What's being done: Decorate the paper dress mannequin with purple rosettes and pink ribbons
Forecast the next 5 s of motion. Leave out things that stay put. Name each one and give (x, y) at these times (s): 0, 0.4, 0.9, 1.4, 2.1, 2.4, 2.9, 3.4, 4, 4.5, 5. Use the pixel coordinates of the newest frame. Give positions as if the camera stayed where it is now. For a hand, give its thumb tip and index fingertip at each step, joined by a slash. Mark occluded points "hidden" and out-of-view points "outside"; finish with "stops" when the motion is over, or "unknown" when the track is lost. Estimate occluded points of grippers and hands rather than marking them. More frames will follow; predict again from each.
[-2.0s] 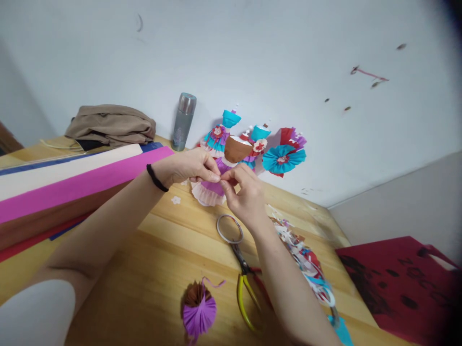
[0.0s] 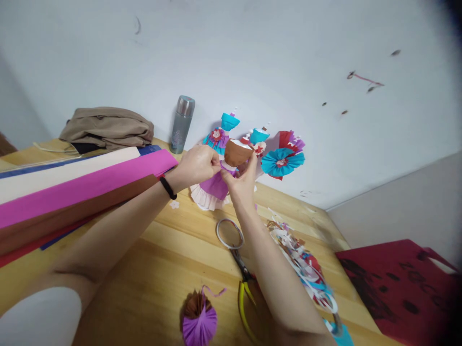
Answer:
purple pleated paper rosette: (199, 319) (199, 319) (199, 319) (199, 319) (199, 319) (199, 319) (199, 319) (199, 319) (199, 319) (197, 324) (223, 265)
left hand: (215, 166)/(216, 172) (214, 166)/(216, 172) (214, 165)/(216, 165) (221, 168)/(222, 166) (220, 168)/(220, 165) (219, 169)/(220, 163) (220, 167)/(221, 163) (217, 167)/(219, 162) (207, 143)/(204, 149) (241, 170)/(238, 179) (229, 216)/(239, 220)
right hand: (220, 168)/(245, 143) (220, 167)/(245, 140) (223, 167)/(244, 143) (223, 168)/(238, 149) (221, 167)/(232, 155) (222, 168)/(231, 157) (221, 166)/(231, 159) (224, 168)/(228, 161) (213, 311)/(211, 304) (207, 322)/(194, 300) (227, 270)/(232, 253)

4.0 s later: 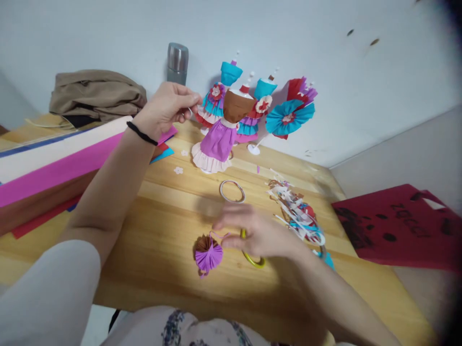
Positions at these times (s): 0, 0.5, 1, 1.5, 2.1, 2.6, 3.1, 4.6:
purple pleated paper rosette: (207, 254) (207, 255) (226, 210) (240, 177) (247, 160) (250, 147) (242, 142) (235, 152)
left hand: (203, 97)/(200, 105) (240, 116)/(237, 127) (229, 169)/(239, 172) (232, 172)/(253, 172) (234, 148)/(240, 157) (242, 149)/(249, 133) (244, 151)/(251, 136) (236, 151)/(231, 145)
right hand: (219, 242)/(217, 238) (215, 253)/(203, 240) (229, 213)/(234, 202) (251, 178)/(243, 166) (237, 177)/(261, 141) (250, 145)/(251, 146) (236, 144)/(245, 133) (244, 154)/(245, 150)

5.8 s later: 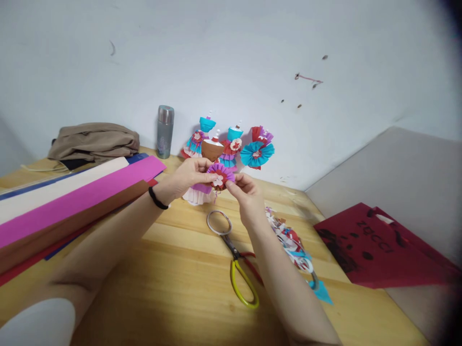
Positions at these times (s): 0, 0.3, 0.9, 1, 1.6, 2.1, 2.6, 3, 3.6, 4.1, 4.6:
purple pleated paper rosette: (220, 177) (222, 178) (217, 175) (217, 177) (217, 177) (220, 179) (227, 183) (224, 182) (224, 184) (224, 187) (225, 189)
left hand: (224, 179)/(219, 174) (223, 176)/(221, 179) (221, 177)/(220, 176) (222, 181)/(222, 179) (222, 182)/(223, 181) (225, 183)/(225, 180) (234, 187)/(228, 188) (232, 184)/(227, 185) (234, 188)/(228, 189) (233, 191)/(228, 194) (233, 193)/(230, 197)
right hand: (224, 181)/(228, 182) (226, 179)/(229, 182) (226, 174)/(227, 178) (225, 175)/(226, 180) (222, 174)/(224, 178) (231, 178)/(228, 176) (229, 186)/(230, 188) (233, 187)/(234, 192) (233, 189)/(236, 195) (233, 182)/(237, 188) (235, 190)/(238, 196)

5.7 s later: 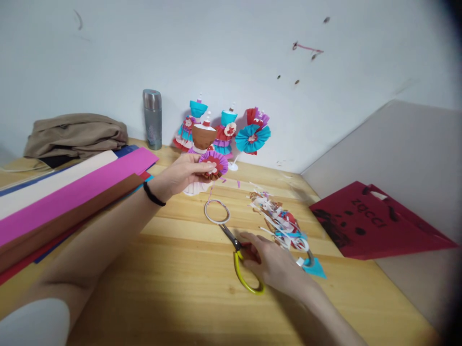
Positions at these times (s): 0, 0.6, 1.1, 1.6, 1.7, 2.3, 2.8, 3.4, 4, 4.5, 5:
purple pleated paper rosette: (213, 165) (215, 170) (220, 184) (221, 188) (222, 188) (222, 189) (221, 189) (218, 187) (218, 179) (221, 180) (220, 184)
scissors with yellow and red handles: (238, 246) (254, 232) (253, 196) (249, 196) (249, 195) (249, 196) (249, 196) (250, 196) (276, 180) (270, 176) (253, 175)
left hand: (219, 168)/(218, 169) (223, 174)/(222, 173) (226, 191)/(229, 192) (225, 196)/(232, 193) (226, 196)/(232, 196) (225, 197)/(230, 198) (223, 197)/(227, 197) (220, 194)/(219, 194) (223, 184)/(224, 185) (227, 187)/(229, 185) (223, 191)/(220, 193)
right hand: (251, 259)/(237, 236) (253, 247)/(244, 222) (243, 219)/(238, 193) (236, 221)/(236, 195) (237, 220)/(236, 195) (237, 214)/(238, 197) (237, 213)/(241, 198) (239, 213)/(243, 201) (264, 193)/(259, 187) (250, 193)/(247, 182) (232, 192)/(238, 179)

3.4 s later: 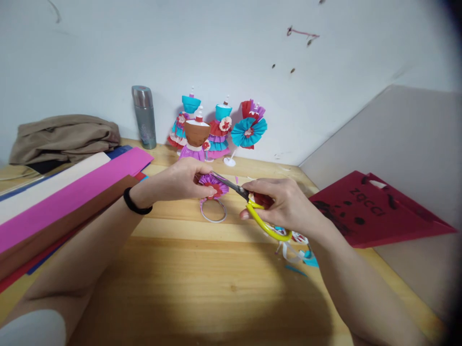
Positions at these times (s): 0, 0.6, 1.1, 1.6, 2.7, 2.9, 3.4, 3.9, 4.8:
purple pleated paper rosette: (214, 185) (212, 177) (216, 179) (215, 182) (220, 178) (218, 178) (219, 182) (219, 182) (216, 181)
scissors with yellow and red handles: (246, 195) (272, 177) (263, 174) (248, 174) (247, 174) (247, 174) (243, 187) stops
left hand: (216, 193)/(215, 193) (218, 183)/(219, 184) (222, 186)/(225, 183) (219, 190)/(216, 192) (225, 183)/(225, 180) (222, 182)/(221, 179) (222, 188)/(224, 183) (220, 187)/(221, 184) (216, 185)/(215, 184)
right hand: (236, 212)/(241, 199) (261, 190)/(256, 184) (246, 191)/(243, 179) (228, 191)/(234, 177) unknown

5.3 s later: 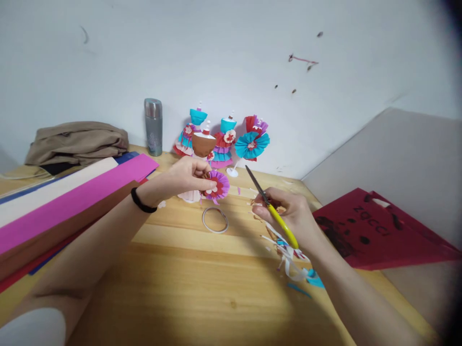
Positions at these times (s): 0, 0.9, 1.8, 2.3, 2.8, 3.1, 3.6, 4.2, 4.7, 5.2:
purple pleated paper rosette: (216, 185) (219, 196) (214, 190) (211, 173) (214, 170) (212, 165) (211, 166) (211, 164) (213, 161) (207, 158)
scissors with yellow and red handles: (265, 198) (250, 200) (259, 198) (220, 271) (202, 276) (193, 278) stops
left hand: (219, 187)/(215, 187) (222, 199)/(224, 200) (218, 191)/(214, 193) (215, 170)/(214, 171) (216, 170)/(213, 169) (213, 166)/(210, 165) (214, 165)/(209, 170) (215, 162)/(211, 166) (216, 160)/(210, 161) (209, 156)/(206, 157)
right hand: (249, 206)/(256, 207) (237, 208)/(246, 201) (244, 206)/(253, 207) (224, 282)/(217, 257) (216, 288)/(196, 253) (210, 281)/(202, 266) (223, 172)/(227, 179) (231, 157)/(225, 167) (222, 165)/(222, 171) (217, 167)/(217, 172)

